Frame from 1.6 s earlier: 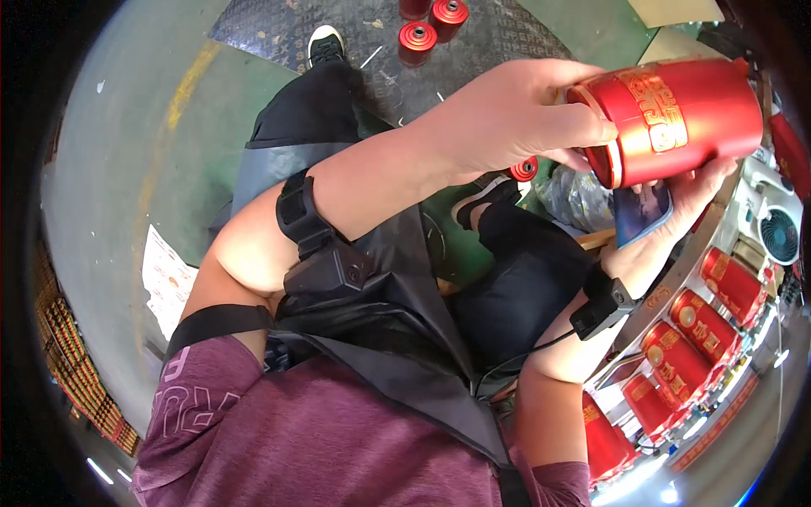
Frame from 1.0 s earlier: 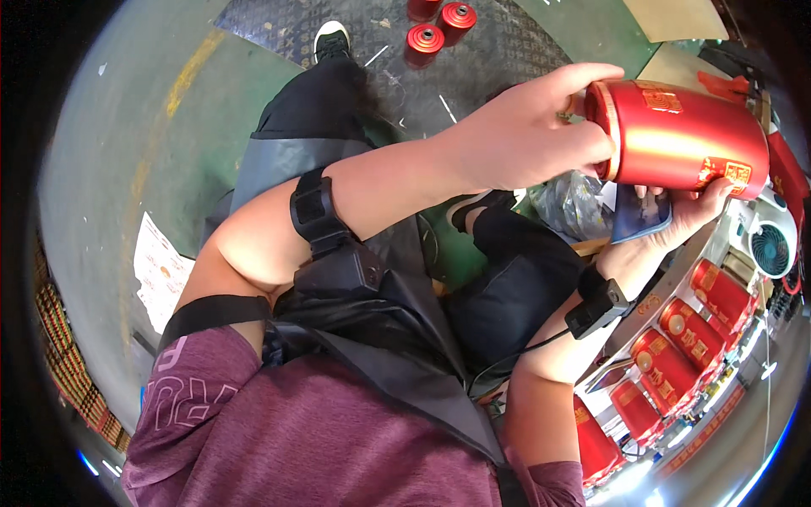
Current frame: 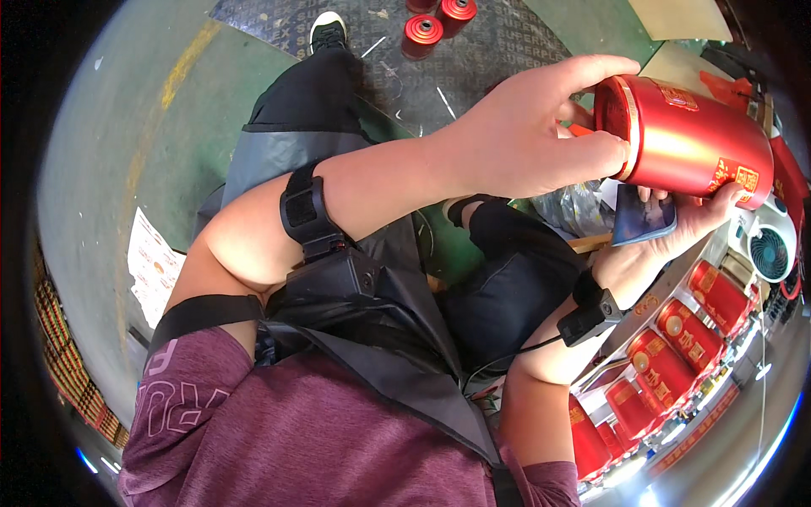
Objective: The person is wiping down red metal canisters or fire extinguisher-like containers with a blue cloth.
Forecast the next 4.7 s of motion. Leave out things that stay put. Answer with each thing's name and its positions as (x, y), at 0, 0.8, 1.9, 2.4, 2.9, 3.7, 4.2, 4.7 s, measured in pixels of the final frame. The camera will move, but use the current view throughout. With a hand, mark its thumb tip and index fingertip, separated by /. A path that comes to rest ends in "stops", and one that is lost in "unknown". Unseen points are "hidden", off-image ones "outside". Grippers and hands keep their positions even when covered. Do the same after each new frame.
left hand: (611, 151)/(627, 75) (609, 146)/(628, 83) (615, 140)/(625, 81) (616, 137)/(624, 85) (616, 132)/(627, 85) (617, 130)/(625, 81) (615, 133)/(623, 83) (616, 144)/(625, 85)

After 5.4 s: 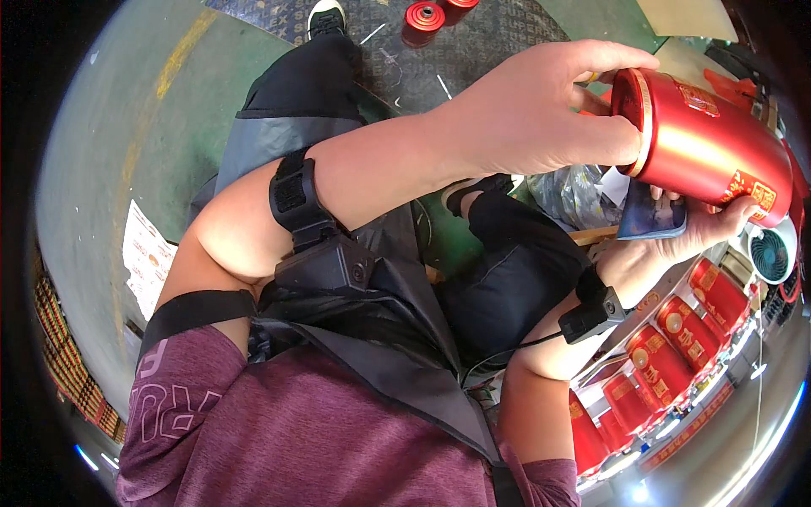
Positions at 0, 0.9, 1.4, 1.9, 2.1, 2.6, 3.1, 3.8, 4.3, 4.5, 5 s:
left hand: (639, 151)/(641, 82) (636, 141)/(637, 86) (630, 132)/(644, 74) stops
right hand: (755, 199)/(723, 141) (754, 197)/(721, 139) (752, 194)/(718, 140) (747, 194)/(716, 140) (749, 193)/(716, 141) (749, 193)/(719, 142) (746, 188)/(713, 136) (750, 192)/(716, 139) (746, 188)/(712, 139) (744, 186)/(709, 136) (746, 196)/(709, 131)

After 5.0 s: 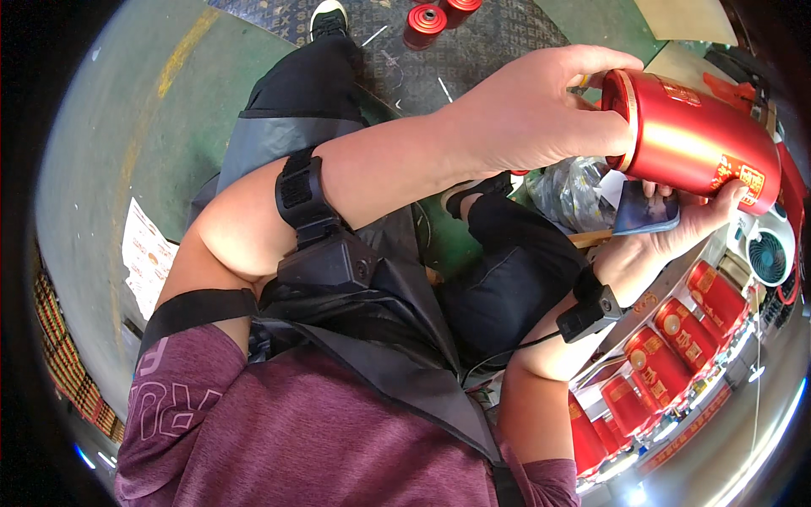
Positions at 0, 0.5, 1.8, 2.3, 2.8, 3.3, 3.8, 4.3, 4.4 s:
right hand: (741, 197)/(705, 134) (742, 181)/(707, 141) (737, 178)/(702, 139) (740, 179)/(704, 141) (741, 173)/(702, 141) (734, 165)/(704, 146) stops

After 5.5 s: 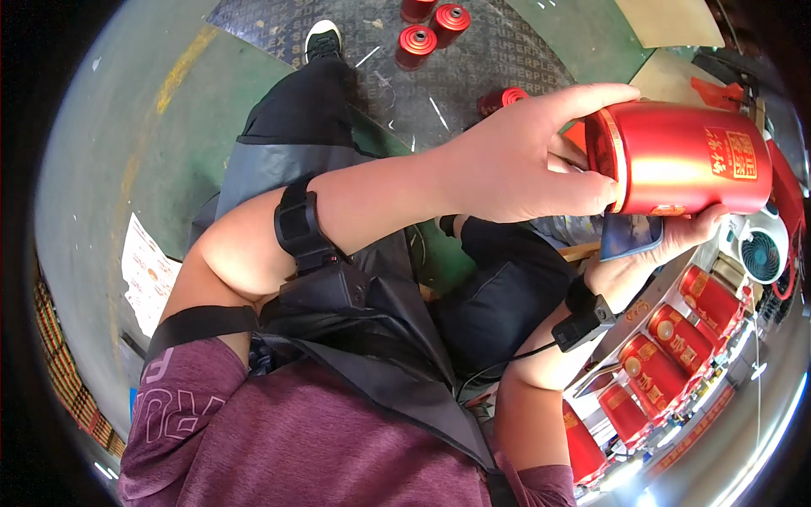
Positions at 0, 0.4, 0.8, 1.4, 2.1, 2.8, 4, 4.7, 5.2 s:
red metal canister with gold lettering: (679, 158) (690, 176) (688, 176) (677, 150) (683, 166) (685, 166) (657, 133) (673, 155) (662, 142)
blue smartphone: (631, 234) (629, 242) (629, 244) (627, 225) (633, 237) (633, 238) (625, 214) (634, 236) (630, 224)
left hand: (609, 195)/(630, 100) (607, 195)/(627, 108) (609, 187)/(638, 127) (603, 135)/(619, 134) (606, 174)/(629, 121) (612, 173)/(633, 125) (601, 138)/(606, 105) (606, 144)/(617, 138) (610, 155)/(615, 116)
right hand: (729, 215)/(700, 153) (731, 248)/(695, 128) (727, 250)/(696, 131) (720, 197)/(698, 148) (732, 219)/(699, 134) (731, 226)/(698, 127) (715, 161)/(675, 134) (724, 194)/(697, 145) (716, 174)/(692, 136)

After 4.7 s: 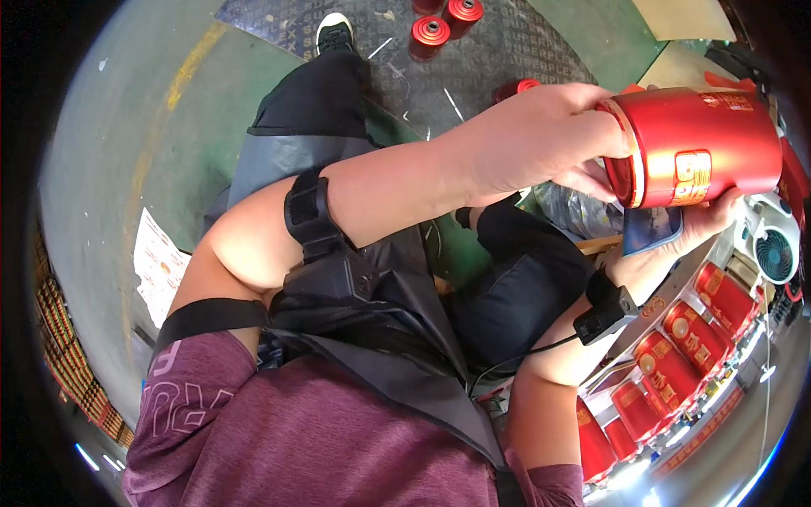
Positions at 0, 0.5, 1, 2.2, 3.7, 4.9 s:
red metal canister with gold lettering: (691, 146) (680, 132) (679, 134) (678, 133) (690, 144) (697, 151)
left hand: (625, 133)/(634, 127) (629, 144)/(632, 104) (623, 150)/(629, 108) (613, 155)/(625, 111) (613, 168)/(635, 105) (612, 157)/(642, 104)
right hand: (741, 188)/(714, 136) (734, 166)/(708, 127) (733, 164)/(704, 127) (732, 166)/(705, 128) (742, 191)/(717, 133) (741, 210)/(715, 132)

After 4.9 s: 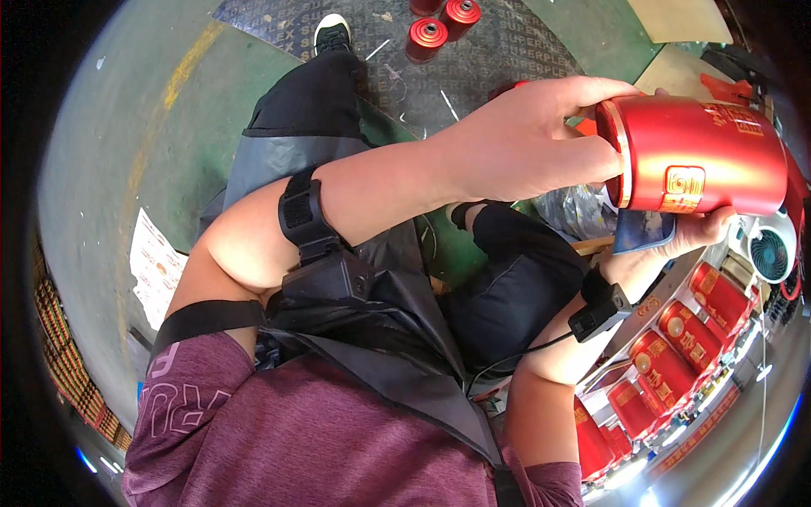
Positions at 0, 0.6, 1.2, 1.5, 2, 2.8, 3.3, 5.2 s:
left hand: (609, 160)/(639, 108) (606, 158)/(636, 111) (607, 159)/(638, 111) (612, 174)/(637, 110) (616, 189)/(646, 90) (630, 207)/(648, 105) (623, 193)/(657, 92) (625, 176)/(633, 82)
right hand: (735, 212)/(710, 136) (732, 208)/(710, 134) (733, 207)/(710, 136) (741, 213)/(707, 117) (745, 219)/(713, 147) (745, 260)/(715, 139) (751, 233)/(722, 151) (744, 222)/(717, 148)

